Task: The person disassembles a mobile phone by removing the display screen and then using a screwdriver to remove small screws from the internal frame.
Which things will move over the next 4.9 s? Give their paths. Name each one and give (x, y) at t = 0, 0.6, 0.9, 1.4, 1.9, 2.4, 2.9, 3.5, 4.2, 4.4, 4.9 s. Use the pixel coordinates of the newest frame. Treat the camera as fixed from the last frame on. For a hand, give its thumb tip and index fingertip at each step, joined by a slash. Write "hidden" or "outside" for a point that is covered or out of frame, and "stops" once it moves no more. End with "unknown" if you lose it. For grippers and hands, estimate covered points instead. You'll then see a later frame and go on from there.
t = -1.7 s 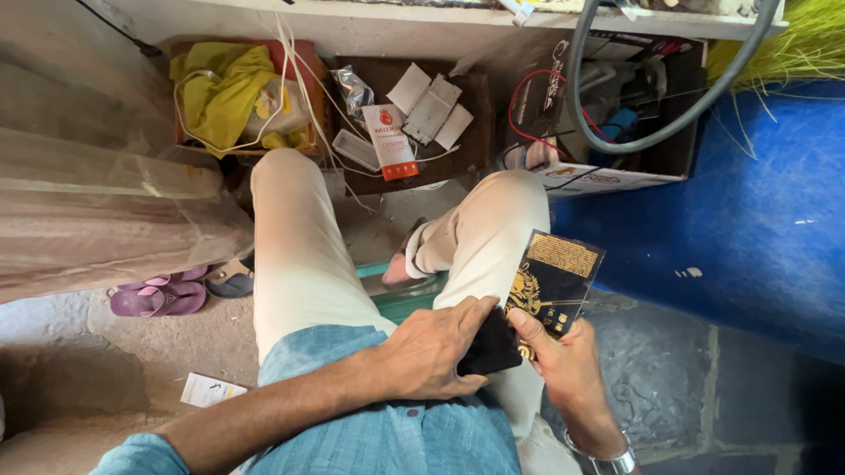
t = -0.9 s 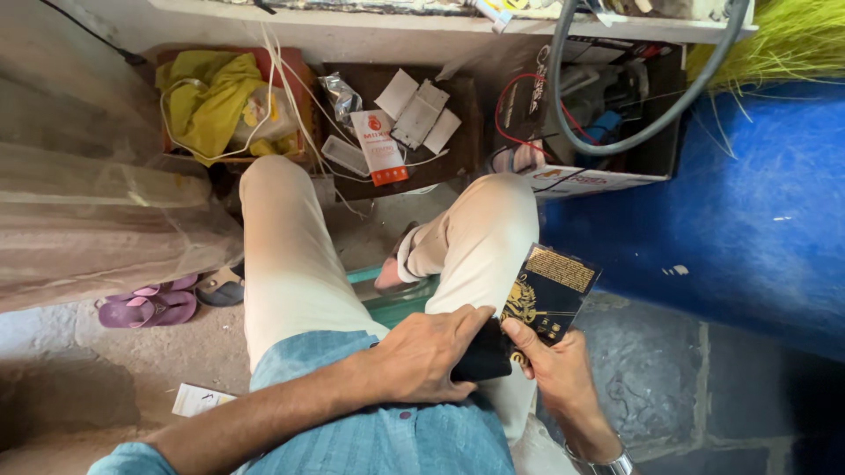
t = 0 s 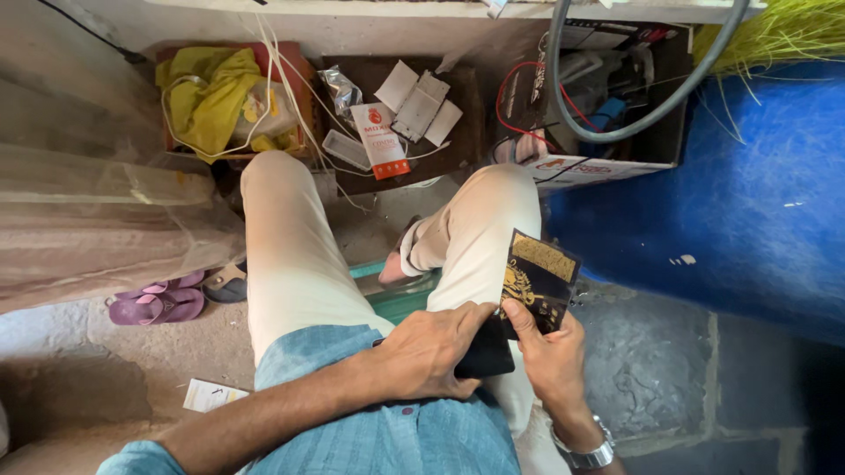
black and gold plastic card: (537, 284) (535, 278) (525, 271) (526, 264) (466, 247) (455, 246) (433, 237) (430, 241) (485, 288) (483, 286) (465, 286)
smartphone with loose display: (475, 350) (465, 336) (463, 336) (457, 335) (422, 333) (404, 329) (404, 328) (406, 330) (397, 316) stops
left hand: (475, 385)/(491, 305) (468, 376)/(479, 302) (464, 377)/(473, 302) (465, 369)/(470, 296) (443, 365)/(427, 291) (429, 361)/(404, 289) (429, 357)/(409, 283) (431, 364)/(409, 288) (356, 256)/(357, 266) (362, 251)/(362, 267) (364, 254)/(363, 274)
right hand: (511, 304)/(512, 311) (503, 304)/(503, 312) (498, 299)/(500, 304) (496, 290)/(497, 297) (448, 278)/(451, 281) (431, 281)/(432, 283) (424, 272)/(433, 277) (427, 277)/(439, 284) (459, 327)/(456, 325) (455, 324)/(451, 322) (439, 325)/(435, 320)

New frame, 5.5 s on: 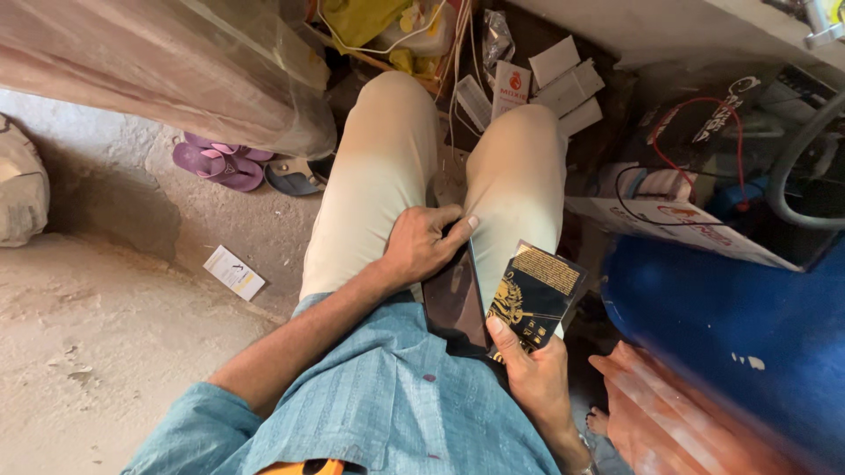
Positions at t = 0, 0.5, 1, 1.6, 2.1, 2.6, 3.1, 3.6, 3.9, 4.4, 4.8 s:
black and gold plastic card: (533, 300) (531, 259) (526, 240) (529, 207) (537, 233) (536, 285) (531, 289) (521, 312) (518, 301) (507, 308) (465, 339)
smartphone with loose display: (454, 297) (457, 298) (459, 302) (464, 304) (466, 299) (455, 270) (455, 276) (450, 276) (450, 272) (443, 268) (429, 256)
left hand: (473, 220)/(454, 232) (475, 225)/(464, 241) (470, 228)/(459, 242) (470, 236)/(466, 242) (470, 229)/(472, 230) (482, 287)/(418, 196) (475, 298)/(427, 195) (468, 282)/(430, 206) (463, 282)/(429, 195) (458, 282)/(418, 190) (430, 279)/(407, 160)
right hand: (495, 322)/(492, 317) (490, 286)/(489, 280) (488, 264)/(486, 260) (492, 235)/(488, 228) (493, 265)/(490, 259) (488, 312)/(487, 298) (478, 327)/(481, 310) (465, 344)/(472, 324) (469, 336)/(473, 320) (466, 338)/(473, 324) (441, 334)/(443, 305)

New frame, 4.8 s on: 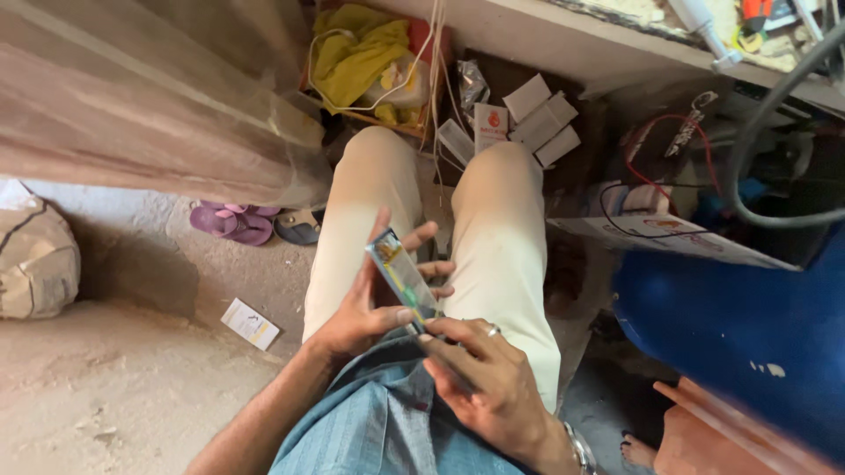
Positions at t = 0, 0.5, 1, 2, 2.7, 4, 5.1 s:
black and gold plastic card: (453, 369) (417, 389) (443, 369) (538, 272) (551, 293) (506, 245) (515, 272)
smartphone with loose display: (412, 293) (408, 286) (411, 287) (459, 346) (454, 345) (446, 291) (466, 283)
left hand: (412, 316)/(386, 206) (402, 324)/(384, 197) (410, 315)/(385, 199) (442, 385)/(472, 302) (443, 384)/(472, 305) (464, 308)/(440, 238) (496, 269)/(462, 229)
right hand: (431, 367)/(428, 339) (417, 380)/(411, 340) (426, 362)/(426, 330) (511, 315)/(499, 307) (519, 332)/(502, 329) (475, 292)/(477, 313) (486, 315)/(495, 330)

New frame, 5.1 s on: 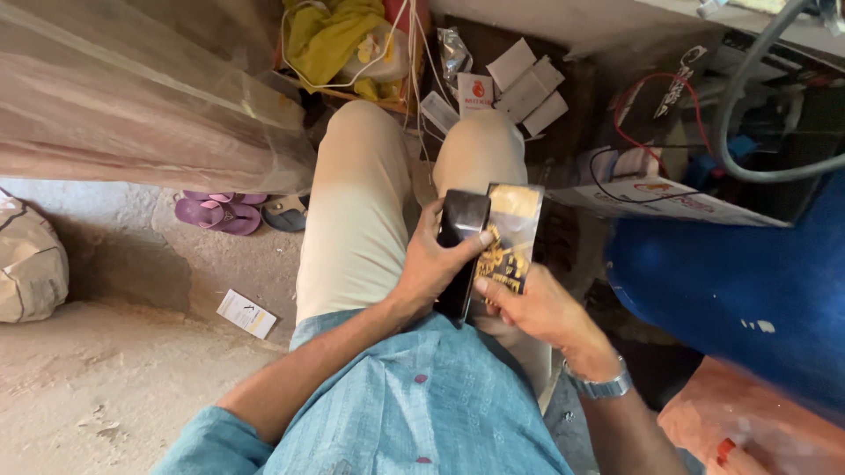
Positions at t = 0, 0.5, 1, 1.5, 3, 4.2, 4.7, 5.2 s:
black and gold plastic card: (508, 241) (497, 275) (512, 263) (501, 284) (518, 291) (470, 322) (605, 242) outside
smartphone with loose display: (458, 255) (454, 273) (454, 274) (443, 284) (430, 273) (435, 242) (429, 244) (412, 236)
left hand: (487, 238)/(452, 200) (475, 264)/(460, 227) (427, 203)/(479, 203) (411, 217)/(454, 217) (402, 212)/(422, 202) (449, 226)/(403, 170) (434, 227)/(423, 182) (420, 223)/(416, 154)
right hand: (481, 285)/(490, 301) (468, 316)/(485, 330) (489, 302)/(495, 306) (470, 334)/(485, 341) (474, 322)/(484, 342) (450, 325)/(477, 329) (514, 288)/(530, 266) outside

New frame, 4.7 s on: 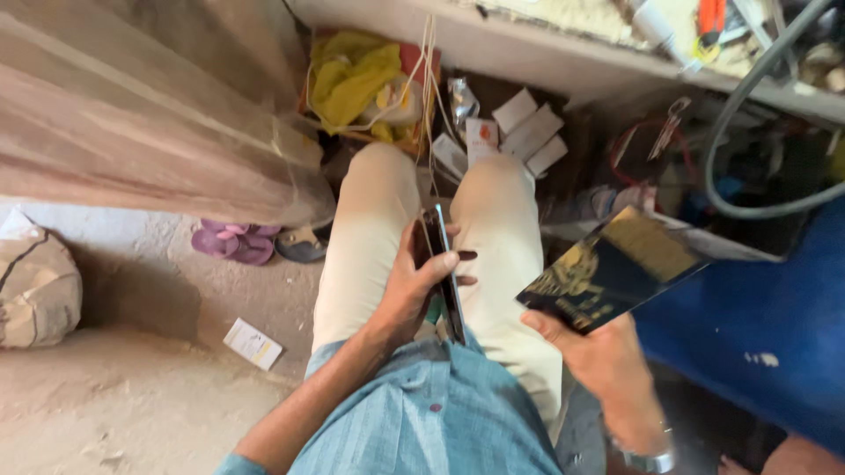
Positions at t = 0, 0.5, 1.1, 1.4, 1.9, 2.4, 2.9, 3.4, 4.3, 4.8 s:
black and gold plastic card: (611, 270) (564, 5) stops
smartphone with loose display: (444, 273) (432, 265) (442, 260) (444, 262) (443, 260) (443, 260) (447, 260) (448, 259) (456, 245) (456, 246)
left hand: (450, 257)/(438, 216) (442, 252)/(436, 191) (440, 244)/(436, 190) (420, 242)/(447, 199) (404, 235)/(456, 216) (389, 238)/(455, 214) (379, 238)/(431, 219) (387, 242)/(430, 227) (422, 290)/(432, 273) (420, 292)/(433, 276)
right hand: (525, 316)/(539, 295) (582, 55)/(621, 52) (456, 308)/(445, 266) (469, 306)/(451, 262) (472, 302)/(455, 264) (473, 303)/(454, 267) (486, 304)/(461, 273) (484, 304)/(458, 269) (500, 276)/(462, 261) (503, 273)/(461, 264)

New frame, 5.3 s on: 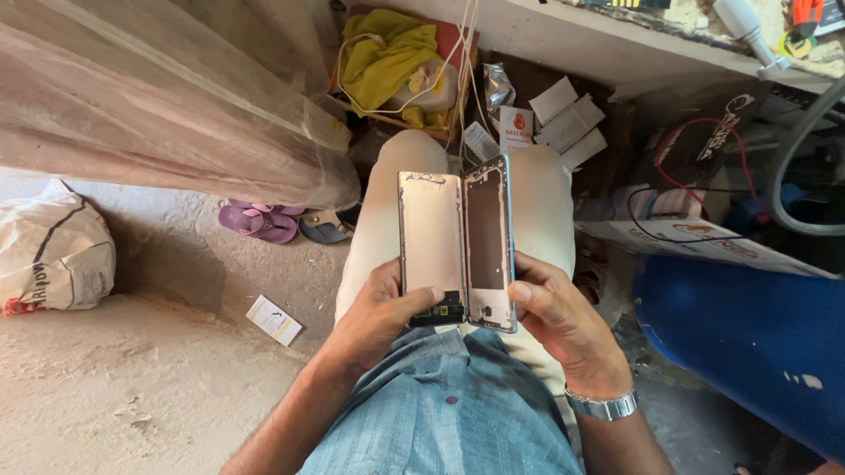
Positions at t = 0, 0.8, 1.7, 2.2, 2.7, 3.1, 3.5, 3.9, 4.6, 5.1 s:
smartphone with loose display: (475, 247) (451, 236) (441, 251) (443, 254) (449, 264) (445, 263) (432, 262) (453, 270) (473, 280) (489, 274)
left hand: (438, 293)/(452, 277) (426, 239)/(438, 228) (417, 243)/(434, 234) (421, 251)/(441, 245) (424, 258)/(440, 252) (416, 260)/(448, 248) (402, 258)/(436, 249) (378, 271)/(406, 246) (467, 318)/(491, 247) (473, 315)/(507, 238)
right hand: (516, 286)/(479, 262) (473, 296)/(482, 238) (510, 298)/(502, 278) (521, 290)/(512, 274) (530, 285)/(519, 263) (500, 302)/(500, 267) (472, 298)/(481, 264) (519, 287)/(510, 267) (531, 282)/(532, 261) outside

